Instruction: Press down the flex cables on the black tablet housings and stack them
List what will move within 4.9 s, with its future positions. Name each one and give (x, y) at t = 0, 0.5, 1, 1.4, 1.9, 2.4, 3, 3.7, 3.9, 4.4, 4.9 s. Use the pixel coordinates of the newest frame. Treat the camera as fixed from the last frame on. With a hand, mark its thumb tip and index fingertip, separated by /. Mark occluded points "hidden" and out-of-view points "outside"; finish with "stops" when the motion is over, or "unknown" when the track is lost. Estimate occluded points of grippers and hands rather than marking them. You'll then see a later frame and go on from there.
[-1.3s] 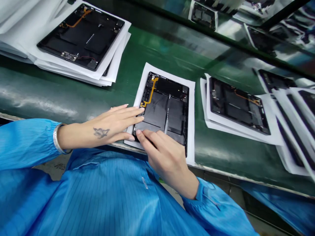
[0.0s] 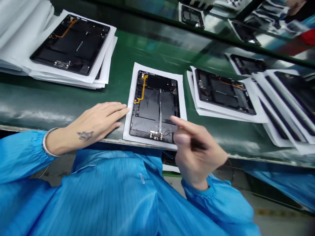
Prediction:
black tablet housing on white sheet: (155, 107) (155, 107) (155, 107) (155, 107) (155, 107) (155, 107) (155, 107) (155, 107) (155, 107) (152, 98) (67, 35)
black tweezers: (193, 141) (158, 164) (178, 152) (164, 136) (163, 139) (184, 146) (189, 146) (179, 156) (176, 151) (208, 149) (239, 131)
left hand: (120, 124)/(129, 111) (122, 132)/(134, 129) (131, 134)/(140, 129) (134, 135)/(137, 130) (126, 131)/(135, 128) (137, 132)/(139, 129) (125, 124)/(137, 123) (140, 101)/(150, 89) (140, 100)/(137, 81) (156, 74)/(145, 82) outside
right hand: (176, 132)/(174, 114) (145, 149)/(143, 140) (158, 140)/(152, 134) (147, 131)/(141, 134) (145, 134)/(141, 136) (164, 138)/(158, 138) (164, 136)/(159, 136) (161, 143)/(155, 141) (162, 140)/(156, 142) (186, 137)/(175, 137) (210, 123)/(199, 122)

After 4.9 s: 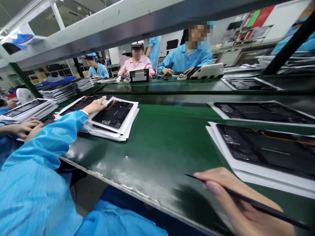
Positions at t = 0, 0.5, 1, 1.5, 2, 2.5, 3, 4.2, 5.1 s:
black tablet housing on white sheet: (260, 112) (260, 112) (248, 108) (180, 123) (169, 163) (172, 162) stops
black tweezers: (246, 201) (199, 174) (191, 172) (215, 184) (227, 225) (180, 189) (184, 193) (150, 204) (148, 211)
left hand: (111, 103)/(109, 103) (204, 112)/(212, 110) (210, 117)/(210, 113) (171, 136)/(177, 140) (150, 175)/(152, 176) (140, 183)/(139, 184) (144, 175)/(139, 178) (140, 178)/(144, 178) (137, 177)/(139, 178)
right hand: (209, 183)/(198, 181) (188, 169)/(187, 175) (178, 170)/(178, 173) (192, 178)/(185, 179) (206, 205)/(189, 193) (166, 179)/(156, 175) (168, 182)/(158, 177) (153, 185)/(145, 185) (147, 188)/(143, 180)

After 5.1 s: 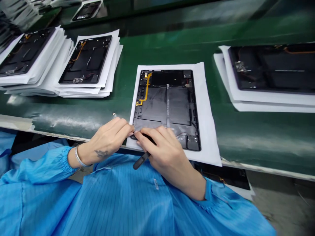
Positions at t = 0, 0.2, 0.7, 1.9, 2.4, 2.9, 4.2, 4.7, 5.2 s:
black tweezers: (143, 159) (140, 158) (140, 161) hidden hidden hidden (160, 174) (175, 176) (162, 137)
left hand: (129, 133)/(131, 132) (130, 132)/(132, 132) (124, 138)/(133, 132) (131, 138)/(141, 123) (132, 138)/(141, 124) (133, 138)/(141, 124) (121, 137)/(132, 133) (125, 137)/(137, 132) (133, 138)/(141, 131)
right hand: (140, 140)/(136, 134) (141, 140)/(136, 133) (137, 142)/(135, 133) (147, 137)/(134, 132) (144, 138)/(134, 135) (137, 139)/(136, 138) (144, 153)/(140, 148) (161, 151)/(152, 144) (142, 132)/(137, 137)

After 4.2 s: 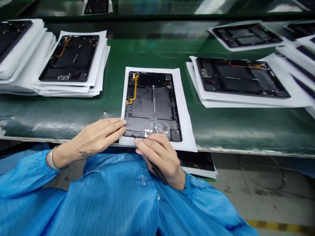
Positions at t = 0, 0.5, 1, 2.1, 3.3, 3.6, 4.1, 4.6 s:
black tweezers: (154, 165) (166, 164) (153, 131) (171, 143) (155, 129) (154, 127) (168, 133) (173, 129)
left hand: (114, 135)/(125, 130) (118, 135)/(130, 129) (126, 135)/(133, 128) (133, 135)/(139, 131) (106, 127)/(124, 123) (107, 132)/(128, 127) (110, 128)/(125, 120) (138, 88)/(139, 93)
right hand: (137, 149)/(134, 144) (152, 145)/(145, 138) (136, 128)/(131, 133) (152, 137)/(146, 138) (144, 125)/(139, 133) (147, 124)/(140, 132) (155, 128)/(146, 130) (164, 125)/(149, 125)

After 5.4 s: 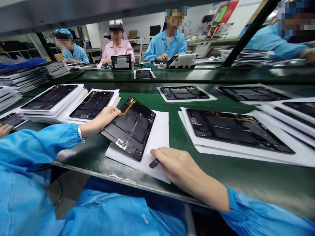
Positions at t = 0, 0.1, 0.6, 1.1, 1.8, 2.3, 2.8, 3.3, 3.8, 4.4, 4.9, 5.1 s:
black tablet housing on white sheet: (129, 128) (136, 131) (141, 136) (92, 97) (93, 102) stops
black tablet housing on white sheet: (184, 92) (184, 92) (184, 92) (184, 92) (177, 90) (170, 87) (148, 145) (152, 145) stops
black tweezers: (155, 163) (162, 166) (156, 154) (172, 154) (163, 169) (186, 143) (179, 198) (157, 165) (132, 170) (130, 173) (124, 182) (123, 183)
left hand: (120, 112)/(118, 117) (124, 117)/(122, 121) (134, 118)/(132, 120) (89, 86)/(87, 87) (162, 89)/(158, 87) (163, 79)/(162, 80) (134, 195)/(146, 168) (124, 156)/(125, 157) (127, 155)/(127, 153) (126, 156)/(125, 159) (121, 161)/(121, 163) (120, 161)/(122, 161)
right hand: (164, 154)/(154, 159) (167, 155)/(155, 157) (163, 154)/(153, 154) (173, 152)/(162, 149) (170, 163)/(162, 163) (182, 140)/(172, 131) (171, 182)/(151, 155) (150, 157)/(139, 147) (132, 160)/(127, 162) (134, 162)/(127, 165) (128, 168)/(124, 163) (127, 170)/(124, 163)

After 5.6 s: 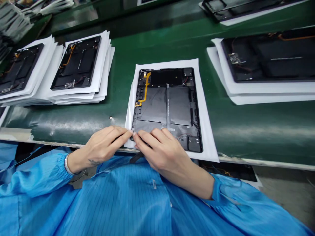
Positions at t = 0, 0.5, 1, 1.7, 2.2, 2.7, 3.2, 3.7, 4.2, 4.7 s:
black tweezers: (137, 157) hidden hidden hidden hidden (200, 149) (157, 165) (166, 140) (157, 143) (177, 148)
left hand: (121, 140)/(133, 135) (133, 139)/(139, 124) (131, 139)/(140, 123) (133, 139)/(141, 125) (133, 138)/(141, 126) (116, 136)/(129, 129) (122, 138)/(133, 133) (133, 142)/(143, 132) (131, 142)/(138, 135) (126, 139)/(133, 135)
right hand: (138, 144)/(135, 137) (150, 142)/(140, 127) (147, 138)/(133, 134) (135, 143)/(138, 143) (134, 143)/(139, 145) (194, 143)/(162, 128) (148, 151)/(137, 142) (152, 138)/(142, 137) (141, 138)/(135, 141) (156, 141)/(147, 142)

